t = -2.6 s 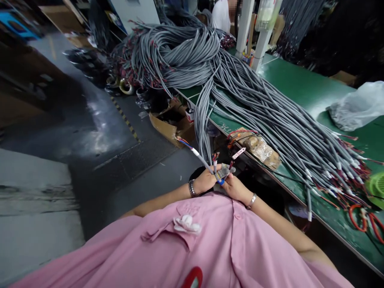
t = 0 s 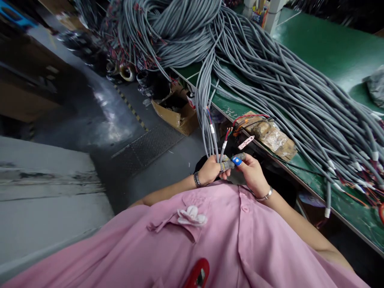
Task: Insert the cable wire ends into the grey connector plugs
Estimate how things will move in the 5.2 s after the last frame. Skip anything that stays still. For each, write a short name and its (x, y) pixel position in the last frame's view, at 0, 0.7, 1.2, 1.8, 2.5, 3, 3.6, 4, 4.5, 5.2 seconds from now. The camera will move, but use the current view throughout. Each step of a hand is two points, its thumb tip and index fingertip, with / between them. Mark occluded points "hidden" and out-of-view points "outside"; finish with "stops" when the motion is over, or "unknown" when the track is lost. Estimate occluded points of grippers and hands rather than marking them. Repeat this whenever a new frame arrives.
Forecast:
bunch of grey cables with coloured wire ends: (214, 149) (212, 147) (212, 147) (211, 146) (213, 142) (220, 137) (221, 138) (217, 139) (219, 138) (214, 139)
left hand: (235, 163)/(229, 170) (233, 159)/(229, 167) (232, 159)/(229, 164) (232, 157)/(229, 161) (233, 158)/(229, 162) (236, 154)/(234, 157) (236, 155)/(233, 158) (236, 157)/(232, 161) (235, 154)/(233, 157) (234, 154)/(232, 158)
right hand: (234, 159)/(235, 161) (235, 161)/(235, 161) (237, 161)/(238, 163) (237, 162)/(238, 164) (257, 146)/(244, 151) (256, 141)/(244, 146) (257, 138)/(245, 144) stops

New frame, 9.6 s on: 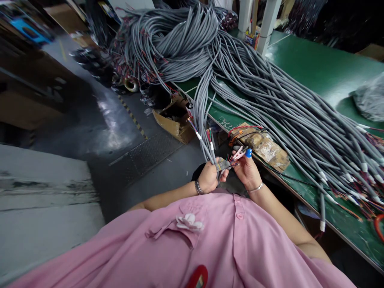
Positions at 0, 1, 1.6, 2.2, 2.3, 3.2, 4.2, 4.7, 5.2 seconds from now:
bunch of grey cables with coloured wire ends: (208, 150) (210, 160) (209, 157) (207, 158) (205, 157) (205, 158) (209, 158) (211, 150) (213, 151)
left hand: (227, 162)/(226, 166) (231, 176)/(226, 181) (227, 168)/(227, 173) (227, 169)/(227, 174) (226, 168)/(226, 173) (224, 168)/(223, 172) (226, 170)/(224, 177) (229, 165)/(228, 168) (230, 167)/(229, 170)
right hand: (247, 149)/(239, 152) (230, 169)/(231, 172) (234, 170)/(232, 168) (228, 166)/(231, 170) (229, 165)/(232, 169) (227, 168)/(229, 169) (243, 159)/(241, 164) (249, 151)/(238, 155) (252, 149)/(239, 155)

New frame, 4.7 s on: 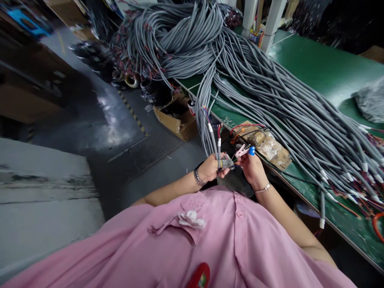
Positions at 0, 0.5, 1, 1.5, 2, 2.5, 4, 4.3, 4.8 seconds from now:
bunch of grey cables with coloured wire ends: (214, 146) (215, 148) (212, 147) (213, 147) (209, 150) (211, 150) (210, 151) (208, 153) (214, 156)
left hand: (232, 162)/(230, 165) (233, 163)/(231, 167) (231, 160)/(229, 165) (232, 161)/(229, 165) (229, 163)/(227, 167) (232, 160)/(230, 165) (231, 160)/(228, 165) (227, 163)/(225, 169) (235, 173)/(230, 178)
right hand: (251, 149)/(240, 153) (255, 147)/(241, 152) (252, 148)/(242, 152) (252, 144)/(241, 150) (249, 149)/(240, 152) (249, 148)/(243, 151) (252, 148)/(243, 151) (246, 153)/(235, 158) (232, 166)/(232, 167)

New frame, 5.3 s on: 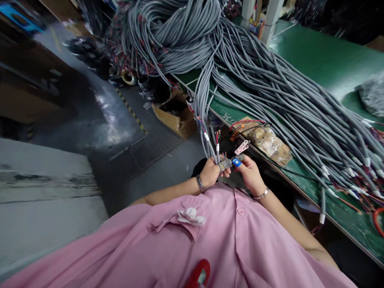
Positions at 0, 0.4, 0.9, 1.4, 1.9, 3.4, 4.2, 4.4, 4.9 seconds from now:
bunch of grey cables with coloured wire ends: (212, 150) (212, 151) (207, 149) (212, 146) (213, 146) (211, 144) (214, 142) (214, 146) (210, 158)
left hand: (231, 161)/(229, 167) (232, 163)/(229, 170) (227, 159)/(226, 164) (232, 158)/(231, 163) (234, 157)/(231, 163) (231, 161)/(229, 164) (232, 158)/(232, 162) (231, 164)/(229, 168) (234, 175)/(236, 176)
right hand: (235, 162)/(237, 162) (232, 158)/(235, 161) (244, 154)/(241, 156) (251, 146)/(241, 151) (252, 144)/(242, 148) (249, 145)/(242, 147) (255, 143)/(241, 147) (256, 146)/(241, 151) (237, 167)/(234, 161)

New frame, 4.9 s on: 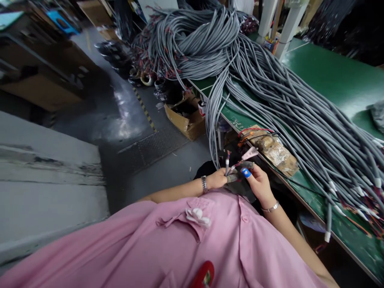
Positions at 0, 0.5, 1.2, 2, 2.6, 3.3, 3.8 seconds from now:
left hand: (240, 179)/(241, 181) (239, 175)/(239, 179) (245, 176)/(242, 181) (235, 166)/(233, 174) (236, 168)/(234, 176) (238, 171)/(233, 171) (238, 170)/(235, 175)
right hand: (244, 172)/(242, 166) (244, 173)/(241, 175) (243, 172)/(244, 172) (240, 168)/(241, 170) (239, 168)/(239, 168) (236, 169)/(238, 167) (240, 168)/(240, 169)

